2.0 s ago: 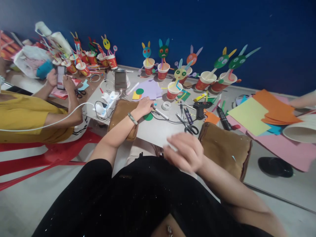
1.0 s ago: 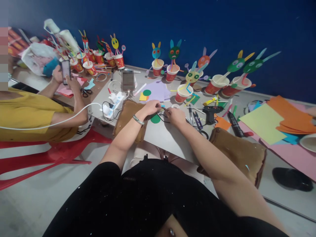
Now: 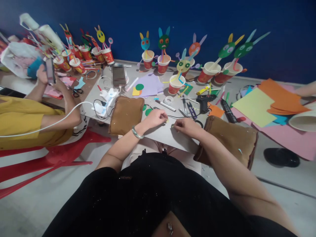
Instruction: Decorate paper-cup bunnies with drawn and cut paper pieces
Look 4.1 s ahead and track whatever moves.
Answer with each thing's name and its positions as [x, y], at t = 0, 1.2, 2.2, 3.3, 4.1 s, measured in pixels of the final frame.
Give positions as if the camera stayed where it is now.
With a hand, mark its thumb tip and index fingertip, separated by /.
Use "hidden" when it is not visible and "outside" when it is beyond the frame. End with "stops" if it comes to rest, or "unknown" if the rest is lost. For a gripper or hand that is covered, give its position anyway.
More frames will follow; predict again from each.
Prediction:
left hand: [165, 120]/[166, 120] [172, 147]/[180, 131] [178, 136]/[177, 132] [171, 149]/[184, 136] [169, 149]/[183, 136]
right hand: [175, 127]/[174, 130] [201, 128]/[201, 129] [210, 135]/[211, 141] [208, 134]/[208, 138] [228, 111]/[234, 112]

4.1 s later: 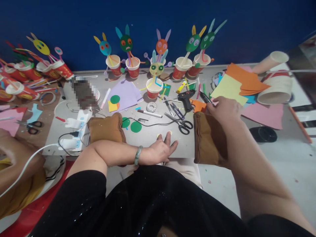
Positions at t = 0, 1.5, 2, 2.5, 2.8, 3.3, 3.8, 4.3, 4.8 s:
small black bottle: [206, 99] [215, 91] [221, 82] [216, 88] [213, 92] [208, 96] [211, 100] stops
right hand: [208, 104]/[213, 103] [212, 97]/[216, 98] [216, 93]/[220, 91] unknown

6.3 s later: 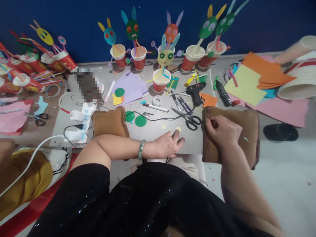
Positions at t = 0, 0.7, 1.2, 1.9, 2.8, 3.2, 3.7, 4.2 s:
right hand: [206, 119]/[208, 123] [206, 118]/[207, 122] [203, 116]/[205, 119] [187, 104]/[189, 103] [158, 108]/[161, 105] [155, 110]/[158, 107] [155, 109]/[154, 107] [160, 107]/[162, 107]

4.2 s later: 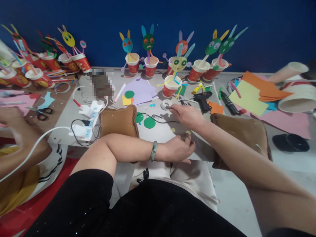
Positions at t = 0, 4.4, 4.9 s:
white marker with brown end: [170, 108] [211, 144] [217, 165]
left hand: [190, 161]/[192, 140] [217, 152]/[205, 152] [206, 164]/[201, 161]
right hand: [171, 109]/[171, 111] [223, 137]/[238, 153] [225, 167]/[240, 185]

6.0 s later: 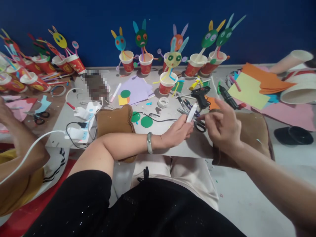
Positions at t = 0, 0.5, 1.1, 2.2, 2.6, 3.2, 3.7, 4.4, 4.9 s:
white marker with brown end: [191, 115] [216, 129] [201, 135] [214, 134] [211, 136] [208, 137] [208, 138] [211, 138] [213, 136]
left hand: [194, 123]/[192, 126] [204, 160]/[194, 152] [191, 156]/[191, 142] [186, 152]/[191, 140] [187, 152]/[188, 140] [188, 148]/[190, 140] [187, 146]/[189, 139] [188, 147]/[188, 140] [184, 127]/[180, 131]
right hand: [202, 116]/[201, 102] [204, 130]/[202, 122] [192, 134]/[187, 129] [195, 131]/[197, 130] [194, 132]/[195, 131] [191, 133]/[192, 133] [190, 132]/[192, 133] [194, 133]/[195, 133] [195, 131]/[198, 131]

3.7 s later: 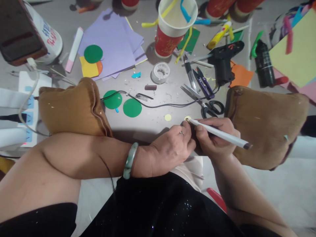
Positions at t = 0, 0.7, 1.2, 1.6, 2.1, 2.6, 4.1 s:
white marker with brown end: [220, 134] [225, 134] [230, 134] [225, 132] [222, 132] stops
left hand: [187, 143]/[190, 131] [188, 143]/[188, 131] [187, 117]/[180, 121] [180, 139]/[186, 122] [180, 141]/[186, 119] [180, 141]/[185, 119] [179, 141]/[187, 122]
right hand: [195, 123]/[195, 123] [199, 124]/[201, 123] [203, 123]/[207, 122] [200, 122]/[201, 123] [197, 123]/[198, 122] [196, 122]/[197, 123] [195, 122]/[195, 121]

